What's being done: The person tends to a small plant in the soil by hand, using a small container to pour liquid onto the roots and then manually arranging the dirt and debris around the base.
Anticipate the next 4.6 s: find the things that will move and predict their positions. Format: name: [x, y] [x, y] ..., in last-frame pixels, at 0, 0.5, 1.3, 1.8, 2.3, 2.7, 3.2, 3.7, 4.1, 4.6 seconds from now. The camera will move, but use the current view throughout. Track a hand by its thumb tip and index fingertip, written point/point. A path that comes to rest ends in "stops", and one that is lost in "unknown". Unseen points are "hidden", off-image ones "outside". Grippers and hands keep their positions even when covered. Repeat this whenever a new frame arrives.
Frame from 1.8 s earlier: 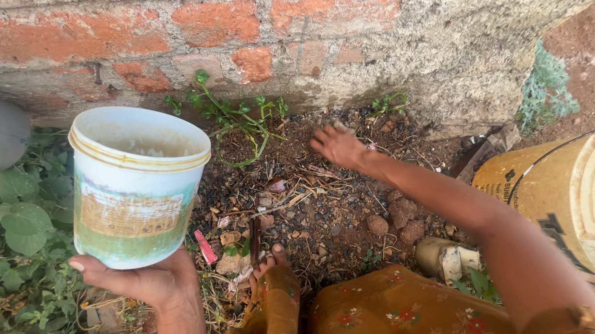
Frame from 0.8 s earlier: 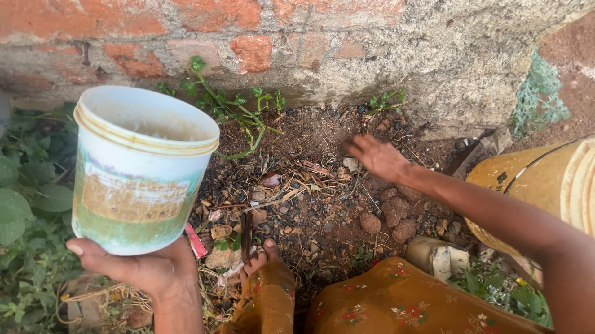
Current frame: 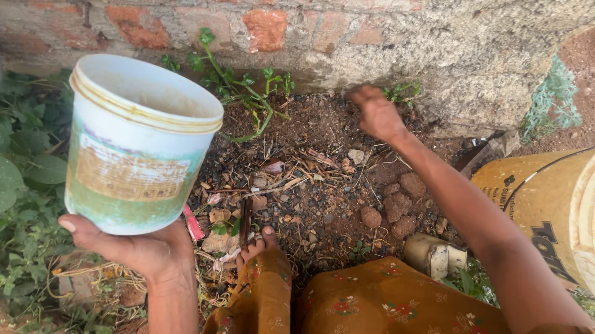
small white plastic tub with green and tan label: [141, 147] [143, 146] [139, 152] [147, 154] [153, 156] [147, 155] [189, 159] [167, 156] [169, 161] [154, 166]
left hand: [63, 229]/[85, 158] [67, 230]/[86, 161] [59, 234]/[87, 165] [67, 233]/[87, 167] [72, 234]/[98, 171] [71, 234]/[99, 168] [124, 237]/[135, 171] [121, 243]/[119, 172] [132, 251]/[118, 175] [115, 255]/[112, 176]
right hand: [374, 115]/[349, 97] [391, 140]/[363, 131] [388, 142]/[360, 134] [344, 128]/[316, 118] [320, 131]/[304, 113] [373, 146]/[345, 140] [366, 154]/[343, 142] [398, 128]/[382, 112] [420, 102]/[408, 105] [402, 124]/[394, 114]

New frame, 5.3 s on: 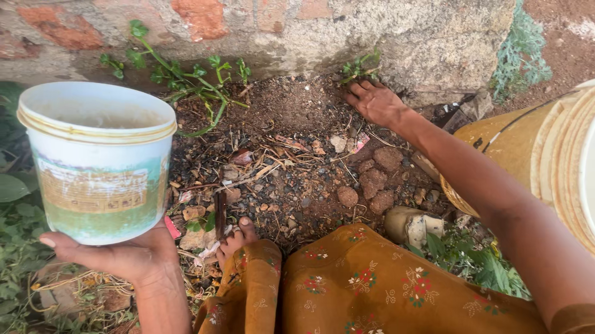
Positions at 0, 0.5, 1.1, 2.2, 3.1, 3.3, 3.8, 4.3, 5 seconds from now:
small white plastic tub with green and tan label: [99, 164] [97, 158] [57, 166] [40, 181] [41, 189] [58, 191] [46, 196] [48, 195] [62, 193]
left hand: [53, 248]/[57, 181] [35, 251]/[44, 180] outside/[20, 198] outside/[0, 217] outside outside/[7, 224] outside outside/[0, 225] outside/[16, 219]
right hand: [363, 100]/[355, 92] [356, 107]/[344, 100] [322, 110]/[293, 113] [193, 173]/[155, 150] [184, 116]/[176, 100] [164, 126]/[146, 101] [181, 134]/[163, 108] [205, 134]/[179, 108] [221, 125]/[207, 106]

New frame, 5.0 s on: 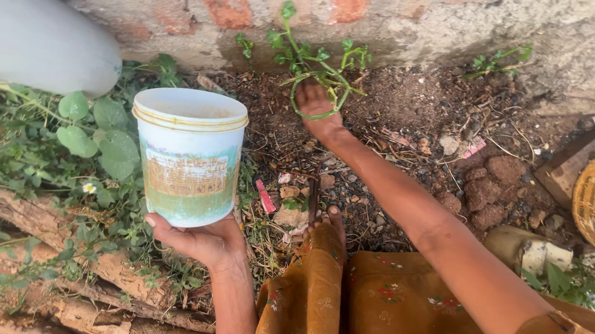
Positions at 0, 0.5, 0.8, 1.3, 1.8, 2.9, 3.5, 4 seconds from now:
small white plastic tub with green and tan label: [190, 159] [191, 157] [192, 157] [190, 158] [191, 151] [206, 149] [209, 153] [203, 157]
left hand: [146, 220]/[158, 173] [147, 218]/[159, 172] [147, 219]/[159, 172] [147, 219]/[158, 171] [149, 217]/[158, 167] [159, 215]/[170, 165] [159, 212]/[178, 169] [158, 211]/[174, 170]
right hand: [315, 107]/[305, 86] [310, 106]/[300, 91] [313, 106]/[296, 89] [314, 131]/[276, 118] [283, 144]/[249, 119] [300, 150]/[272, 127] [323, 157]/[303, 148] [334, 159]/[322, 146]

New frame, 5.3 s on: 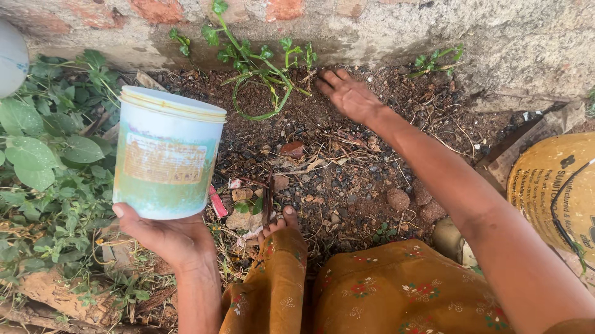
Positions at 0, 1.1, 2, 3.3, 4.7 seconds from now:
small white plastic tub with green and tan label: [167, 153] [246, 149] [468, 101] outside outside
large yellow bucket with white interior: [556, 197] [556, 197] [556, 197] outside [568, 192]
left hand: [114, 210]/[133, 167] [180, 165]/[159, 117] [416, 79]/[435, 64] [560, 226]/[554, 183] [539, 194]/[539, 105]
right hand: [341, 98]/[323, 85] [387, 124]/[379, 105] [578, 102]/[504, 112] [550, 192]/[550, 189] outside

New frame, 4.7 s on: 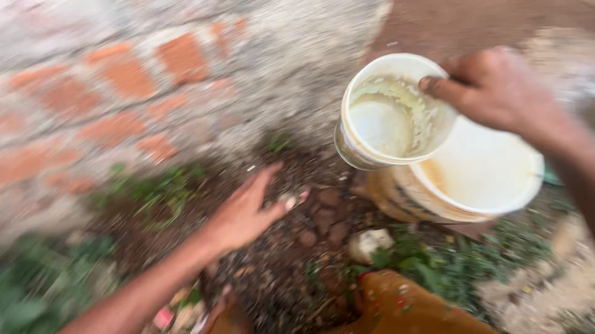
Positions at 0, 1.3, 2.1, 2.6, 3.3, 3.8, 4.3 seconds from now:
small white plastic tub with green and tan label: [394, 111] [56, 235] [69, 234] [76, 230] [88, 220] [52, 237] [32, 240]
left hand: [292, 203]/[277, 160] [6, 298]/outside [23, 289]/outside [31, 283]/outside [49, 272]/outside outside outside
right hand: [426, 85]/[446, 89] [143, 168]/[137, 167] [147, 171]/[138, 171] [151, 163]/[142, 168] [157, 152]/[145, 161] [138, 157]/[128, 162] [122, 159]/[102, 173]

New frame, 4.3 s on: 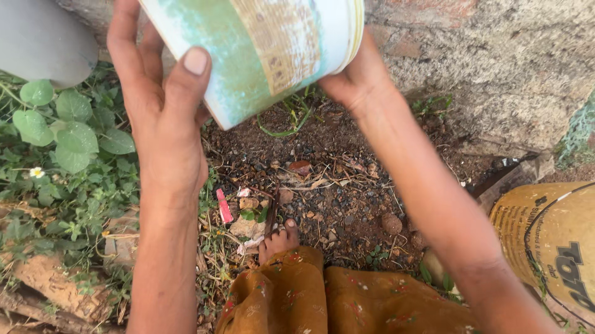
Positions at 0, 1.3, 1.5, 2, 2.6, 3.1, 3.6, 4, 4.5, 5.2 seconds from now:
small white plastic tub with green and tan label: [258, 39] [232, 26] [263, 34] [326, 40] [261, 46] [267, 54] [469, 72] outside [553, 184] [514, 212]
large yellow bucket with white interior: [550, 246] [550, 246] [550, 246] [550, 246] [550, 246] [550, 246] [550, 246] [550, 246] outside outside
left hand: [195, 67]/[135, 5] [165, 36]/outside [237, 38]/outside [319, 58]/outside [218, 66]/[161, 31] [197, 81]/[188, 49] [417, 105]/[363, 35] [566, 217]/[546, 183] [531, 216]/[524, 195] [500, 242]/[503, 212]
right hand: [333, 6]/[301, 8] outside [293, 1]/[261, 5] [343, 10]/[301, 13] [347, 59]/[342, 54] [337, 81]/[344, 15] [503, 128]/[521, 106] outside outside outside

